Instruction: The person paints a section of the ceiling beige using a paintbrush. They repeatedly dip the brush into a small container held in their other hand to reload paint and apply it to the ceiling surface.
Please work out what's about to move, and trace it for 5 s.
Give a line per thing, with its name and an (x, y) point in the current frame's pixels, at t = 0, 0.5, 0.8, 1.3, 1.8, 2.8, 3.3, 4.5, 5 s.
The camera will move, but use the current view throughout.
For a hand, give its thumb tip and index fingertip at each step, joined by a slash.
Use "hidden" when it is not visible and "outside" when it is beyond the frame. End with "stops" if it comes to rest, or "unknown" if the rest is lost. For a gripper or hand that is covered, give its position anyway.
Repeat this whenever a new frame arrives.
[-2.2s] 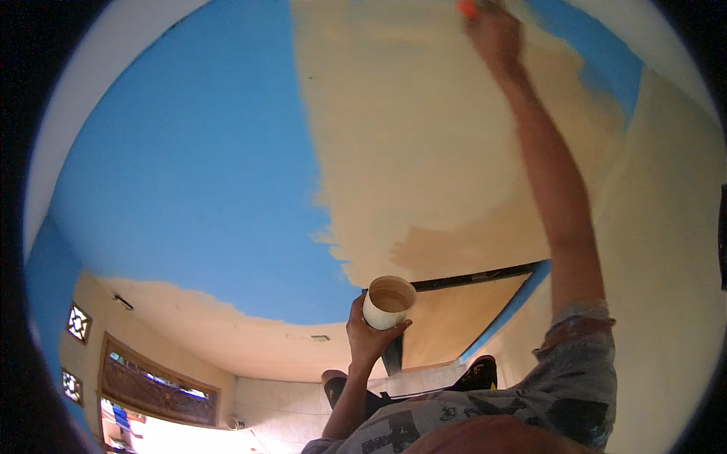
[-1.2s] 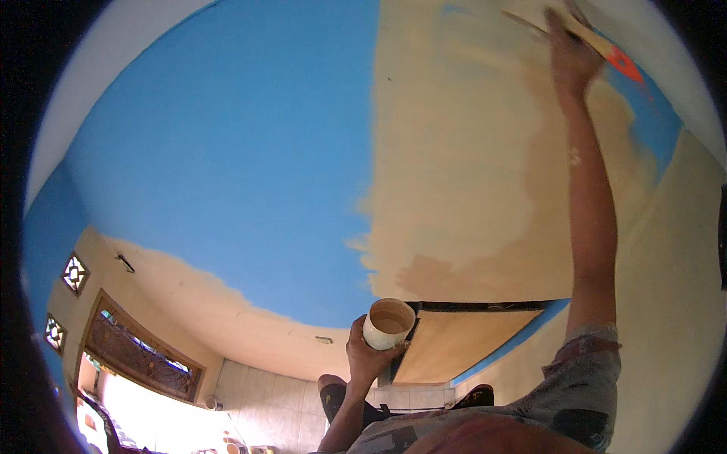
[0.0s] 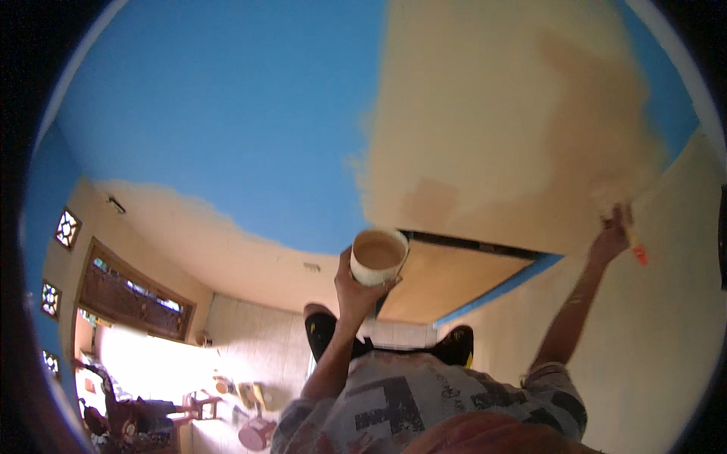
small white paint container: (378, 255) (396, 279) (403, 279) (391, 277) (385, 274) (403, 269) (392, 259) (388, 263) (387, 256)
paintbrush with orange-tipped handle: (625, 225) (497, 254) (465, 249) (420, 247) (401, 246) (467, 258) (477, 257) (463, 263) (472, 255)
left hand: (400, 279)/(361, 244) (424, 310)/(379, 259) (428, 309)/(384, 257) (419, 298)/(374, 252) (413, 292)/(370, 248) (423, 296)/(386, 252) (416, 287)/(375, 246) (415, 282)/(373, 247) (410, 276)/(370, 245)
right hand: (617, 210)/(625, 204) (485, 255)/(496, 235) (440, 270)/(449, 243) (404, 278)/(404, 251) (392, 280)/(390, 249) (451, 258)/(454, 249) (471, 255)/(481, 252) (460, 252)/(462, 249) (459, 248)/(457, 250)

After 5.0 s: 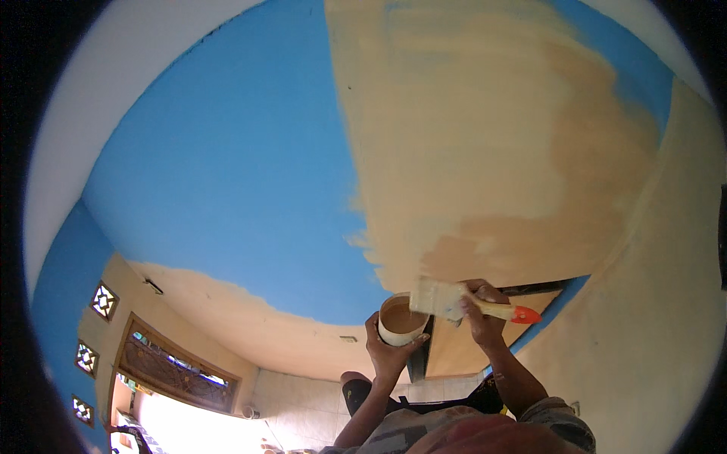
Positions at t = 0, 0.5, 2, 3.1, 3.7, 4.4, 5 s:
paintbrush with orange-tipped handle: (474, 304) (470, 304) (459, 307) (466, 310) (496, 278) (462, 16) outside
right hand: (459, 301)/(459, 303) (460, 299)/(458, 295) (448, 303)/(451, 309) (452, 306)/(454, 308) (474, 270)/(472, 271) (446, 6)/(441, 8) outside

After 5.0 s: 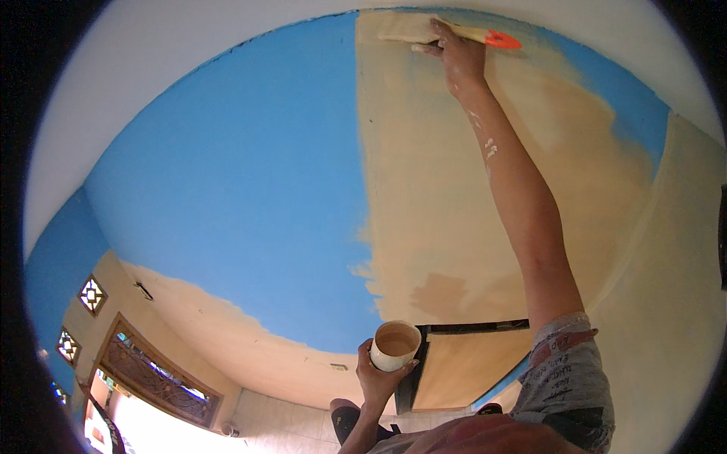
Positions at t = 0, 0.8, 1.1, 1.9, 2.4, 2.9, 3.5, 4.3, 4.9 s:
paintbrush with orange-tipped handle: (448, 31) (473, 29) (484, 29) (540, 48) (423, 28) (589, 76) (498, 56) (436, 38) (616, 103)
right hand: (431, 24)/(435, 20) (458, 17)/(463, 21) (471, 14)/(475, 18) (531, 35)/(535, 34) (408, 21)/(414, 26) (576, 65)/(579, 68) (488, 50)/(500, 54) (440, 26)/(452, 36) (597, 97)/(607, 105)

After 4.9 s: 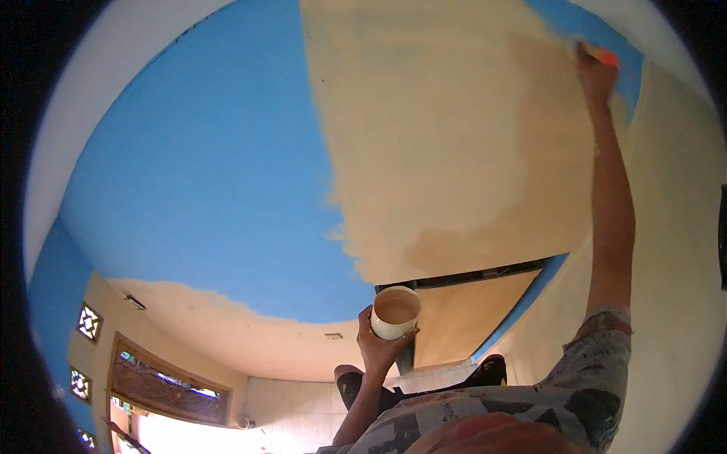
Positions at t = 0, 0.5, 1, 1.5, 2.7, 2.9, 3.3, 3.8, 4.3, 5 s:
small white paint container: (395, 312) (375, 321) (384, 317) (379, 321) (379, 318) (368, 322) (384, 318) (377, 325) (381, 323) (386, 328)
paintbrush with orange-tipped handle: (587, 51) (479, 24) (387, 26) (539, 56) (354, 1) (405, 4) (567, 37) (416, 26) (489, 35) (627, 150)
left hand: (413, 329)/(376, 308) (398, 334)/(359, 316) (407, 330)/(368, 312) (400, 333)/(362, 319) (402, 330)/(364, 314) (396, 327)/(359, 314) (406, 332)/(369, 314) (398, 338)/(361, 323) (402, 338)/(364, 320) (404, 344)/(368, 325)
right hand: (567, 45)/(577, 53) (459, 15)/(466, 21) (391, 26)/(397, 17) (516, 45)/(522, 53) outside outside (552, 30)/(562, 33) (417, 16)/(422, 23) (475, 31)/(483, 34) (609, 139)/(610, 138)

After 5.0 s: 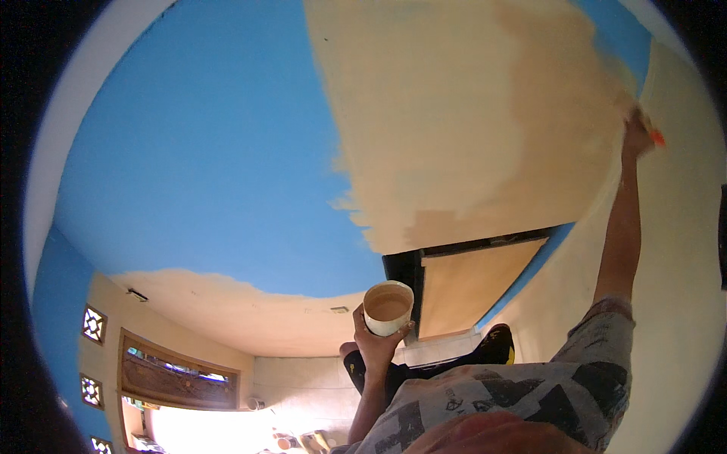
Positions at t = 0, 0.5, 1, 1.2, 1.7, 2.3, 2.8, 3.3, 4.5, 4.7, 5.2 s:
small white paint container: (387, 308) (399, 310) (403, 299) (397, 299) (389, 303) (386, 299) (385, 295) (383, 293) (373, 303) (375, 305) (358, 309)
paintbrush with orange-tipped handle: (643, 121) (528, 330) (515, 230) (492, 233) (411, 262) (415, 255) (456, 264) (446, 275) (548, 156) (492, 141) (446, 134)
left hand: (408, 325)/(368, 305) (416, 330)/(379, 302) (427, 322)/(380, 288) (427, 321)/(369, 283) (423, 320)/(355, 282) (419, 316)/(357, 283) (416, 312)/(362, 287) (412, 309)/(361, 284) (402, 319)/(355, 297) (402, 322)/(358, 299) (388, 324)/(342, 304)
right hand: (624, 107)/(624, 107) (531, 327)/(529, 321) (509, 240)/(514, 226) (492, 237)/(487, 221) (401, 298)/(394, 271) (403, 280)/(397, 245) (449, 262)/(448, 254) (438, 273)/(442, 264) (537, 142)/(543, 143) (478, 128)/(488, 124) (431, 124)/(441, 121)

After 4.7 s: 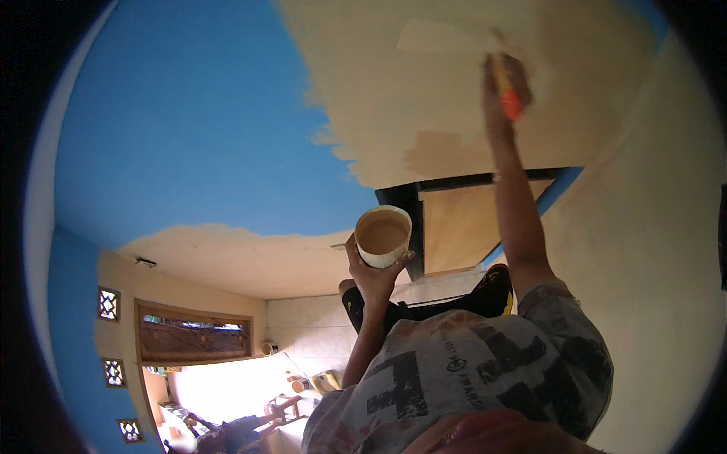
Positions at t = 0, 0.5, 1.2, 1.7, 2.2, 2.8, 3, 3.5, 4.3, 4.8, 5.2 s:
small white paint container: (383, 236) (365, 241) (369, 247) (383, 237) (371, 246) (385, 242) (388, 238) (408, 243) (399, 243) (402, 236) (407, 230)
paintbrush with orange-tipped handle: (502, 74) (453, 65) (355, 77) (591, 108) (391, 68) (476, 14) (440, 19) (544, 37) (620, 167) (514, 182) (475, 170)
left hand: (409, 253)/(365, 230) (395, 255)/(350, 236) (398, 258)/(355, 239) (412, 256)/(369, 231) (400, 261)/(358, 242) (414, 257)/(372, 233) (415, 256)/(374, 230) (432, 263)/(393, 234) (425, 261)/(384, 234) (430, 256)/(384, 225) (438, 252)/(383, 217)
right hand: (487, 61)/(498, 57) (437, 54)/(449, 52) (349, 67)/(357, 61) (573, 89)/(578, 91) (386, 68)/(396, 56) (460, 8)/(474, 6) (425, 9)/(441, 9) (526, 25)/(533, 27) (612, 150)/(613, 148) (514, 180)/(511, 174) (467, 175)/(463, 160)

